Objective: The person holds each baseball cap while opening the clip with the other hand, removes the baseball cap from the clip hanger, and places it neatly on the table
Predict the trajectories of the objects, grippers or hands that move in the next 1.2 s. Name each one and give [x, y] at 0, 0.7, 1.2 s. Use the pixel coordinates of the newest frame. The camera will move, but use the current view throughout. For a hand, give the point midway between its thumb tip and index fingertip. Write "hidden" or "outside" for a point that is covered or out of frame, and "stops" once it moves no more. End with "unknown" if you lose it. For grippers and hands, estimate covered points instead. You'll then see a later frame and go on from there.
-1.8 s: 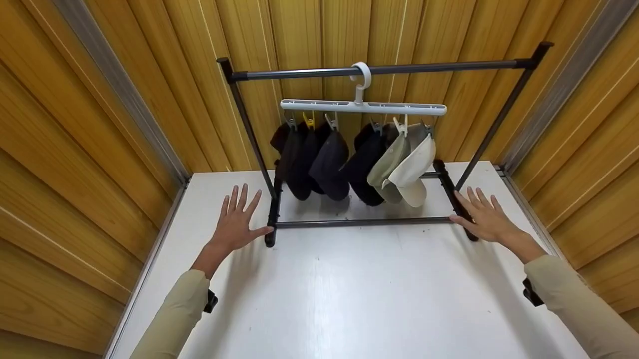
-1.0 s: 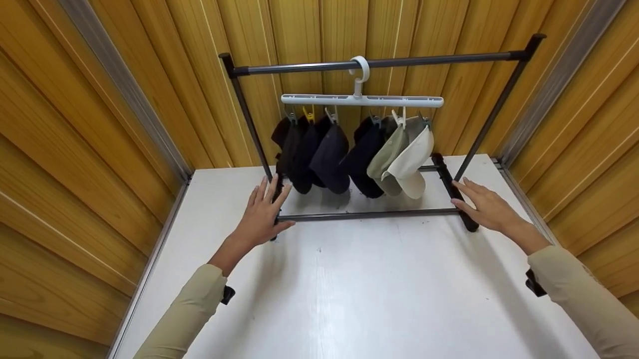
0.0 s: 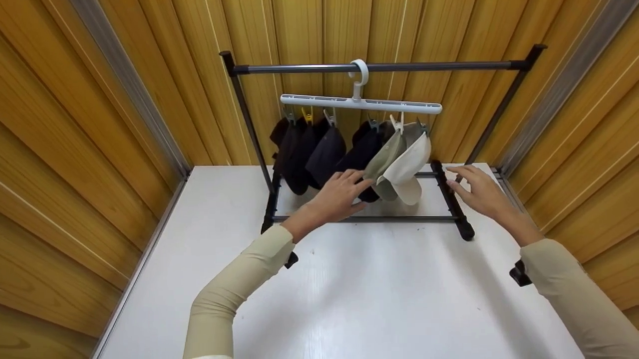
left hand: [376, 196] [422, 173] [430, 160]
right hand: [453, 178] [445, 140] [440, 122]

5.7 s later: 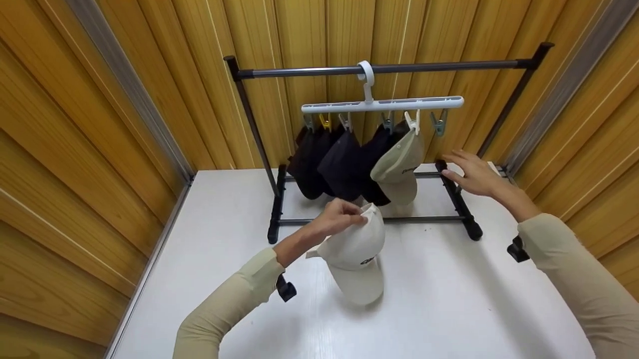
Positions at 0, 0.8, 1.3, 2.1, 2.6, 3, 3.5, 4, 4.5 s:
white baseball cap: [354, 249] [304, 244] [281, 244] [262, 235] [251, 238] stops
left hand: [370, 225] [303, 226] [273, 224] [256, 213] [286, 196] [341, 196] [396, 179] [418, 152] [419, 144]
right hand: [448, 168] [450, 183] [447, 191] [453, 197] [454, 202] [457, 203] [461, 201] [459, 201] [460, 191]

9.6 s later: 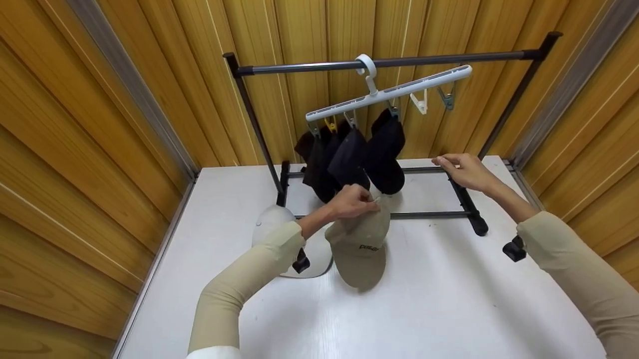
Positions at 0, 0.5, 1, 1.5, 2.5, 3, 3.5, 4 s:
khaki baseball cap: [360, 241] [377, 240] [361, 240] [319, 244] [328, 248] stops
left hand: [379, 213] [375, 208] [342, 221] [304, 223] [296, 238] [324, 209] [369, 170] [399, 136]
right hand: [441, 164] [445, 162] [445, 169] [444, 181] [453, 176] [447, 177] [437, 189] [435, 184]

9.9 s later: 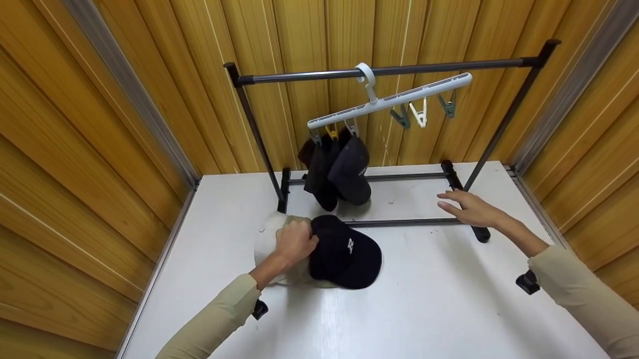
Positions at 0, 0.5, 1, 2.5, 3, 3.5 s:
left hand: [317, 239] [312, 243] [316, 221] [363, 155] [359, 152] unknown
right hand: [444, 205] [446, 206] [443, 210] [422, 204] [413, 191] unknown

